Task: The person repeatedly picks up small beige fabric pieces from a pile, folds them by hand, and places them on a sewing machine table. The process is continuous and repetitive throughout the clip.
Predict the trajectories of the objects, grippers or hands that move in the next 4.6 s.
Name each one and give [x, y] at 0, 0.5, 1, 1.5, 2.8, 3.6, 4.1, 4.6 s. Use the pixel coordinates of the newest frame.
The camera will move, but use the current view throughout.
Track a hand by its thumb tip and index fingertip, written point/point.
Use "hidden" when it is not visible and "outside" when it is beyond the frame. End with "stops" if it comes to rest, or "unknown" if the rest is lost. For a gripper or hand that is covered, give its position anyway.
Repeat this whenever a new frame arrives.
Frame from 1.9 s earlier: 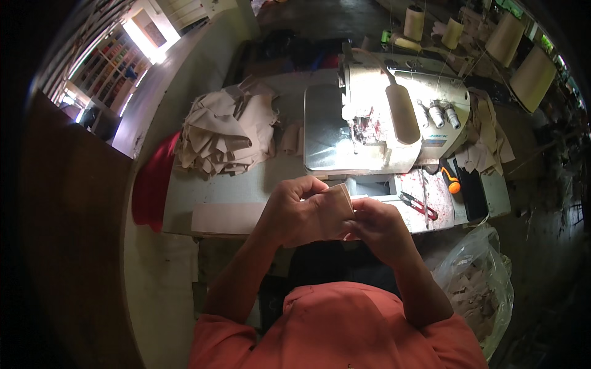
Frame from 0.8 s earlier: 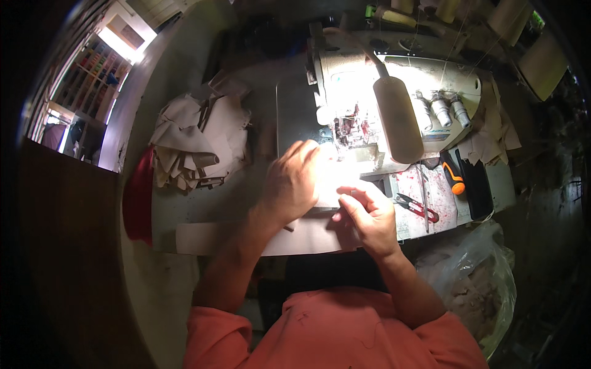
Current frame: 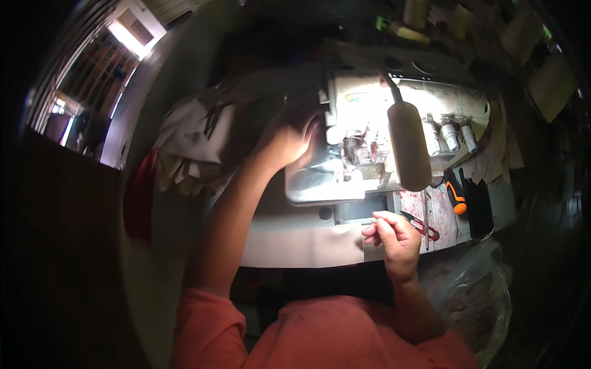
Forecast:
beige fabric strip: [305, 134] [272, 153] [272, 153] [272, 153] [272, 153] [272, 153] [272, 153] hidden
beige fabric strip: [282, 247] [266, 240] [269, 240] [249, 240] [315, 253] [337, 204] [332, 193] [312, 143]
metal tweezers: [367, 222] [380, 233] hidden hidden hidden hidden hidden [370, 223]
left hand: [314, 126]/[315, 119] [355, 230]/[342, 225] [322, 271]/[319, 259] [185, 244]/[182, 223] [321, 237]/[325, 234] [339, 193]/[341, 187] [328, 178]/[333, 169] [313, 136]/[313, 125]
right hand: [381, 224]/[374, 216] [391, 244]/[384, 236] [348, 242]/[354, 236] [340, 236]/[335, 236] [338, 258]/[335, 252] [352, 218]/[350, 209] [350, 208]/[344, 198] [387, 224]/[381, 213]

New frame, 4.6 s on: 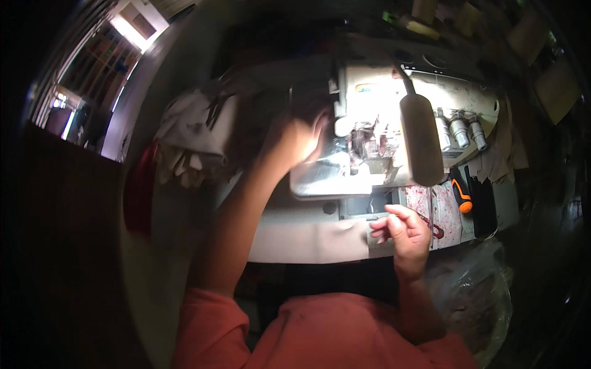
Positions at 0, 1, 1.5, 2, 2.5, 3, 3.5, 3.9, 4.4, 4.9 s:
beige fabric strip: [316, 137] [276, 150] [276, 150] [276, 150] [276, 150] [276, 150] hidden hidden hidden hidden
beige fabric strip: [286, 243] [274, 239] [278, 232] [320, 248] [338, 209] [340, 188] [324, 156] [275, 147] stops
beige fabric strip: hidden hidden [238, 228] [238, 228] [238, 228] [238, 228] [238, 228] [238, 228] [272, 227] [282, 218]
metal tweezers: [375, 219] hidden hidden hidden hidden hidden [358, 220] [385, 224] [383, 228] hidden
left hand: [317, 129]/[318, 118] [332, 281]/[333, 270] [256, 237]/[240, 208] [331, 234]/[336, 222] [343, 192]/[338, 187] [338, 174]/[341, 167] [323, 154]/[328, 142] [334, 210]/[334, 204] [354, 225]/[355, 220] [196, 242]/[207, 221]
right hand: [392, 220]/[386, 208] [348, 238]/[351, 232] [338, 220]/[325, 221] [339, 252]/[330, 240] [350, 225]/[343, 220] [355, 206]/[352, 190] [378, 210]/[373, 194] [398, 235]/[391, 225] [386, 241]/[388, 225] [355, 238]/[344, 233]

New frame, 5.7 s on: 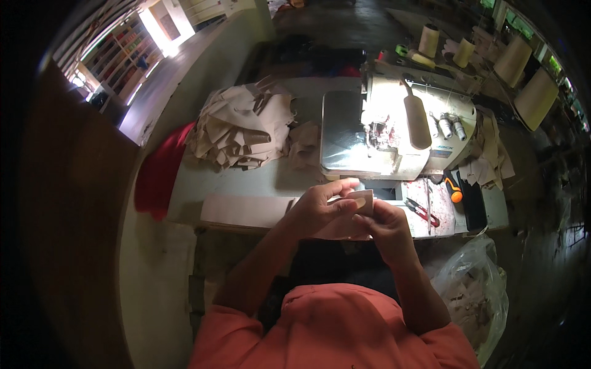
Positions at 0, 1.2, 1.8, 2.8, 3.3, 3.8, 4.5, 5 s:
beige fabric strip: [340, 220] [352, 176] [335, 122] [306, 141] stops
beige fabric strip: [263, 211] [263, 211] [263, 211] [287, 211] [291, 208] [337, 220] [360, 176] [358, 171]
metal tweezers: hidden hidden [387, 204] hidden hidden hidden hidden [356, 190]
left hand: [356, 206]/[354, 185] [354, 154]/[358, 149] [334, 123]/[337, 115] [313, 241]/[327, 228] [328, 220]/[318, 186] [348, 201]/[343, 196] [361, 169]/[361, 162] [353, 160]/[356, 153]
right hand: [358, 216]/[352, 210] [369, 183]/[364, 176] [401, 208]/[396, 202] [366, 206]/[365, 205] [352, 185]/[344, 197] [352, 214]/[348, 210] [366, 190]/[362, 191] [367, 184]/[361, 178]

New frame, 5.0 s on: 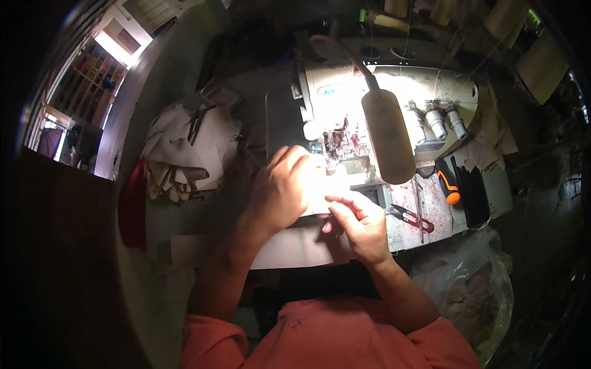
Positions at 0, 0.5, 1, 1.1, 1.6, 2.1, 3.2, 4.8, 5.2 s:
beige fabric strip: [321, 189] [288, 149] [250, 163] stops
beige fabric strip: [277, 251] [277, 251] [254, 246] [255, 246] [256, 247] [257, 242] [298, 233] [391, 229] [489, 136]
beige fabric strip: hidden hidden hidden hidden hidden hidden [211, 260] [296, 244] [279, 244]
metal tweezers: [321, 217] [349, 221] [366, 228] [366, 229] hidden hidden hidden hidden hidden
left hand: [311, 180]/[314, 171] [294, 145]/[295, 135] [341, 227]/[328, 223] [342, 229]/[332, 226] [334, 281]/[334, 267] [192, 251]/[189, 256] [276, 243]/[269, 245] [238, 252]/[239, 243] [204, 260]/[202, 250]
right hand: [333, 208]/[326, 199] [364, 217]/[357, 208] [386, 231]/[380, 223] [387, 234]/[382, 225] [349, 238]/[354, 239] [356, 230]/[355, 227] [363, 243]/[360, 234] [422, 242]/[434, 205] [537, 98]/[537, 86]

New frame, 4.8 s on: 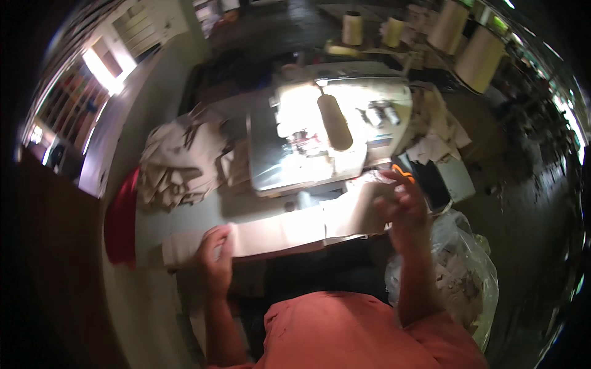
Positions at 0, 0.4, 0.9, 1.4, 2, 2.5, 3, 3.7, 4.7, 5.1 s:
beige fabric strip: [356, 208] [429, 121] [429, 121] [429, 121] [429, 121] [429, 121] [429, 121] [429, 121] [429, 121] hidden
beige fabric strip: [277, 232] [262, 234] [250, 236] [245, 236] [227, 236] [248, 235] [291, 235] [290, 229] [286, 226] [298, 194]
left hand: [227, 240]/[227, 232] [195, 250]/[193, 242] [187, 243]/[172, 244] [183, 244]/[178, 248] [137, 231]/[135, 229] [303, 221]/[302, 216] [293, 212]/[292, 201] [296, 229]/[293, 213] [281, 196]/[281, 186] [289, 190]/[293, 180]
right hand: [379, 204]/[383, 175] [469, 86]/[474, 78] [324, 214]/[328, 203] [328, 205]/[330, 209] [335, 208]/[337, 210] [328, 224]/[326, 227] [312, 226]/[318, 227] [307, 225]/[312, 218] [304, 217]/[302, 216] [308, 207]/[308, 198]

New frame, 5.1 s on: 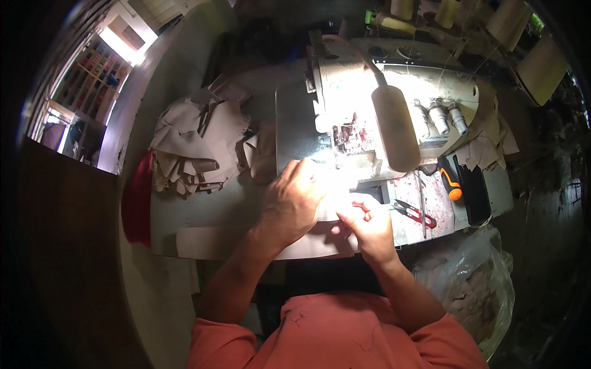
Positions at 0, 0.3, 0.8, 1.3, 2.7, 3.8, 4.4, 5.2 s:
beige fabric strip: [331, 192] [324, 186] [304, 160] [262, 143] [262, 143] [262, 143] hidden hidden
beige fabric strip: [282, 245] [282, 245] [282, 245] [261, 240] [274, 246] [328, 187] [301, 146] [254, 153]
beige fabric strip: hidden hidden hidden hidden [282, 241] [282, 241] [282, 241] [258, 246]
metal tweezers: hidden hidden [340, 210] [372, 218] hidden hidden [359, 211] [367, 215]
left hand: [321, 190]/[327, 178] [319, 170]/[323, 162] [310, 154]/[314, 136] [343, 226]/[335, 213] [340, 265]/[317, 214] [321, 175]/[327, 165] [307, 141]/[306, 129] [343, 223]/[342, 217]
right hand: [342, 212]/[342, 200] [342, 201]/[337, 190] [364, 203]/[357, 192] [382, 230]/[376, 223] [331, 241]/[322, 234] [343, 203]/[340, 191] [374, 208]/[367, 199] [367, 231]/[370, 218]

